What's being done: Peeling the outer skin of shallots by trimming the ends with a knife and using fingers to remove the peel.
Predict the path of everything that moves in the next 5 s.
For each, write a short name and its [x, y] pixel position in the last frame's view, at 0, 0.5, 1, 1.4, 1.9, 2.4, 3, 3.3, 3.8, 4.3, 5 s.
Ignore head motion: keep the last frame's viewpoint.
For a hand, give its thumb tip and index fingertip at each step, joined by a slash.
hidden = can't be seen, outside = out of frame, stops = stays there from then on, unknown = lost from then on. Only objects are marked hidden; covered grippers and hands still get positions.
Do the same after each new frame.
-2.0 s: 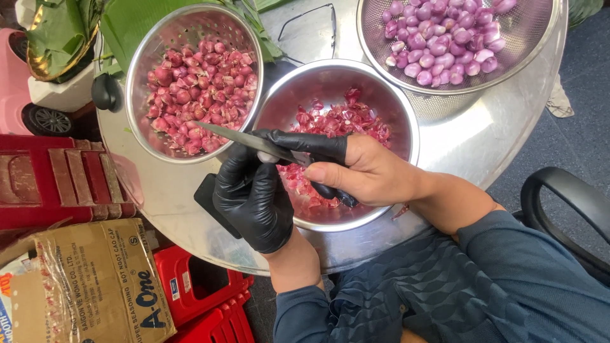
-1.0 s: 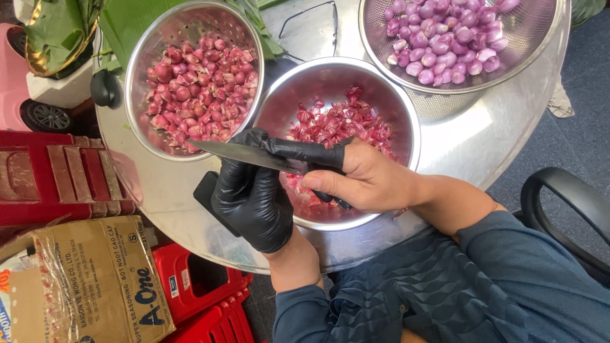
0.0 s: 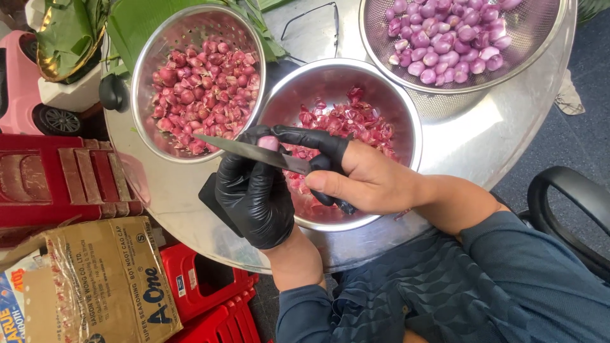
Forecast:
kitchen knife: [274, 158] [272, 174] [273, 146] [276, 130] [273, 166] [274, 137] [276, 148] [275, 142] [281, 138] [281, 133] [308, 123]
small pale purple shallot: [269, 145] [269, 157] [270, 156] [263, 151] [268, 152] [264, 156] [272, 146] [272, 151] [270, 145] [291, 145] [276, 152]
left hand: [267, 142]/[262, 137] [279, 126]/[275, 123] [269, 139]/[261, 132] [267, 147]/[257, 140] [267, 147]/[229, 125] [263, 156]/[220, 131] [276, 151]/[261, 140] [276, 150]/[256, 142] [270, 147]/[257, 131] [307, 153]/[267, 123] [290, 153]/[267, 143]
right hand: [307, 180]/[272, 135] [310, 187]/[294, 191] [315, 169]/[297, 180] [314, 164]/[296, 157] [307, 184]/[311, 194] [311, 162]/[280, 148] [313, 175]/[281, 131] [311, 167]/[295, 178] [310, 166]/[297, 182] [314, 165]/[292, 164] [336, 154]/[313, 140]

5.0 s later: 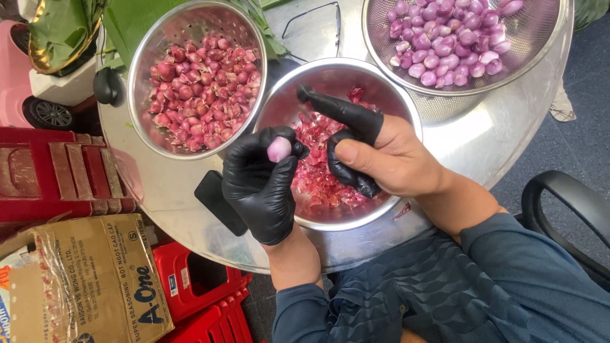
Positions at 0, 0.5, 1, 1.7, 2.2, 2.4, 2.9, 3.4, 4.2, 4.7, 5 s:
kitchen knife: [313, 119] [306, 112] [306, 116] [421, 89] [425, 95] [419, 90] [401, 93] [384, 118] [304, 158] [287, 168] [284, 167]
small pale purple shallot: [279, 149] [264, 149] [262, 150] hidden hidden hidden hidden hidden hidden hidden hidden
reddish purple shallot: hidden hidden hidden hidden hidden hidden hidden hidden [269, 150] [281, 149] [279, 149]
left hand: [292, 150]/[271, 139] [273, 149]/[260, 136] [269, 149]/[247, 132] [431, 79]/[422, 66] [204, 80]/[214, 63] [193, 107]/[193, 92] [200, 100]/[192, 90] [177, 93]/[174, 85] [269, 153]/[247, 138] [288, 147]/[254, 138] [272, 144]/[265, 138]
right hand: [340, 152]/[317, 137] [338, 150]/[314, 92] [336, 147]/[304, 116] [427, 142]/[407, 134] [433, 151]/[397, 107] [427, 149]/[391, 93] [411, 152]/[372, 103] [391, 165]/[368, 159] [351, 177]/[321, 166] [328, 181]/[307, 174] [313, 186]/[285, 141]

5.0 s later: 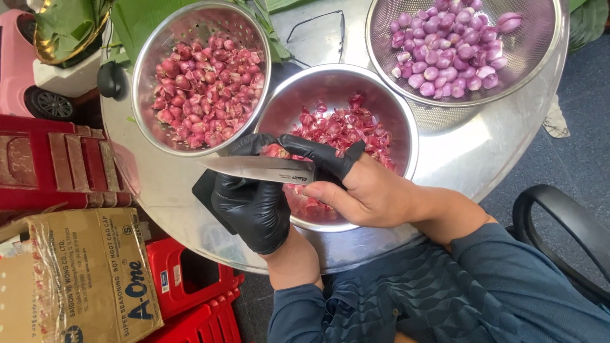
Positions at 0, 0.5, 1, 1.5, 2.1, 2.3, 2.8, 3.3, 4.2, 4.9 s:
kitchen knife: [279, 171] [276, 169] [279, 156] [291, 136] [288, 137] [286, 146] [281, 152] [283, 139] [294, 128] [316, 127]
reddish purple shallot: [275, 152] [287, 152] [289, 152] [291, 153] [267, 147] [266, 147] [281, 139] [294, 148] [294, 142] [264, 144]
left hand: [268, 147]/[262, 141] [283, 156]/[274, 148] [299, 156]/[286, 147] [283, 161]/[272, 138] [271, 156]/[252, 134] [275, 150]/[256, 133] [294, 143]/[277, 130] [306, 154]/[288, 140] [309, 151]/[278, 133] [260, 156]/[251, 128]
right hand: [307, 190]/[282, 144] [303, 186]/[285, 176] [311, 175]/[293, 146] [323, 166]/[306, 143] [317, 165]/[297, 118] [316, 170]/[295, 119] [312, 177]/[290, 127] [313, 167]/[304, 137] [323, 164]/[311, 134] [332, 145]/[315, 119]

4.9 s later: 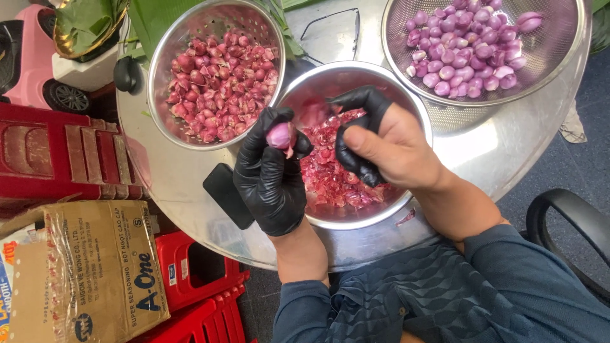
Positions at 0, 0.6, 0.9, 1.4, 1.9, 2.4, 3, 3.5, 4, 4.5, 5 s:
kitchen knife: [334, 119] [298, 146] [295, 150] [296, 127] [302, 128] [295, 144] [294, 144] [318, 112] [301, 137] [296, 145] [310, 111]
left hand: [276, 147]/[268, 119] [292, 135]/[280, 118] [289, 142]/[269, 130] [289, 142]/[264, 128] [277, 149]/[259, 125] [281, 150]/[263, 132] [293, 143]/[256, 128] [279, 145]/[273, 113] [282, 138]/[271, 125] [291, 137]/[270, 132] [289, 139]/[278, 132]
right hand: [350, 137]/[333, 112] [329, 168]/[304, 116] [331, 173]/[309, 164] [333, 157]/[317, 156] [333, 160]/[321, 158] [333, 168]/[313, 168] [331, 168]/[314, 171] [334, 133]/[333, 159] [337, 160]/[320, 167] [334, 168]/[314, 169] [341, 139]/[337, 164]

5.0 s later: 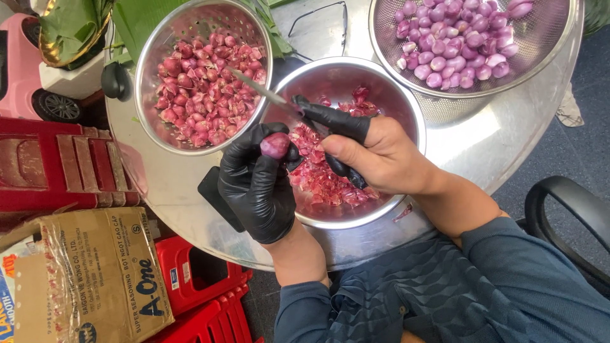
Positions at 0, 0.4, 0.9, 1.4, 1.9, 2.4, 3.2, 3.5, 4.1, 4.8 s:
kitchen knife: [295, 113] [285, 150] [286, 132] [283, 147] [293, 129] [277, 161] [281, 137] [297, 90] [286, 147] [285, 125]
reddish purple shallot: [275, 146] [280, 145] [280, 143] [275, 137] [266, 138] [266, 143] [270, 147] stops
left hand: [276, 143]/[264, 136] [279, 147]/[263, 140] [271, 146]/[257, 132] [273, 146]/[255, 130] [267, 150]/[241, 122] [263, 151]/[245, 130] [265, 147]/[251, 133] [265, 152]/[247, 133] [268, 146]/[250, 127] [273, 146]/[256, 126]
right hand: [329, 142]/[326, 167] [321, 173]/[317, 191] [322, 160]/[306, 165] [319, 171]/[294, 155] [329, 159]/[303, 115] [317, 175]/[292, 171] [318, 149]/[309, 155] [326, 125]/[326, 150] [321, 171]/[287, 129] [323, 155]/[333, 177]

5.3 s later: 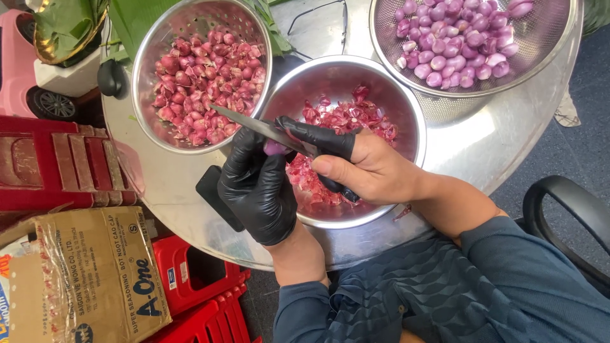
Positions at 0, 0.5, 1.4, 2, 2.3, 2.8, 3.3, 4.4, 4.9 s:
kitchen knife: [284, 139] [284, 133] [283, 151] [280, 150] [286, 116] [283, 148] [290, 128] [283, 149] [291, 107]
left hand: [276, 152]/[257, 134] [274, 145]/[254, 127] [273, 141]/[254, 119] [275, 141]/[253, 126] [272, 150]/[255, 131] [280, 145]/[262, 130] [261, 152]/[243, 131] [268, 145]/[254, 130] [272, 147]/[261, 131]
right hand: [318, 165]/[296, 160] [314, 156]/[298, 169] [322, 170]/[307, 180] [317, 172]/[307, 184] [314, 144]/[306, 167] [319, 171]/[285, 147] [318, 157]/[312, 179] [319, 174]/[312, 191] [323, 144]/[321, 170]

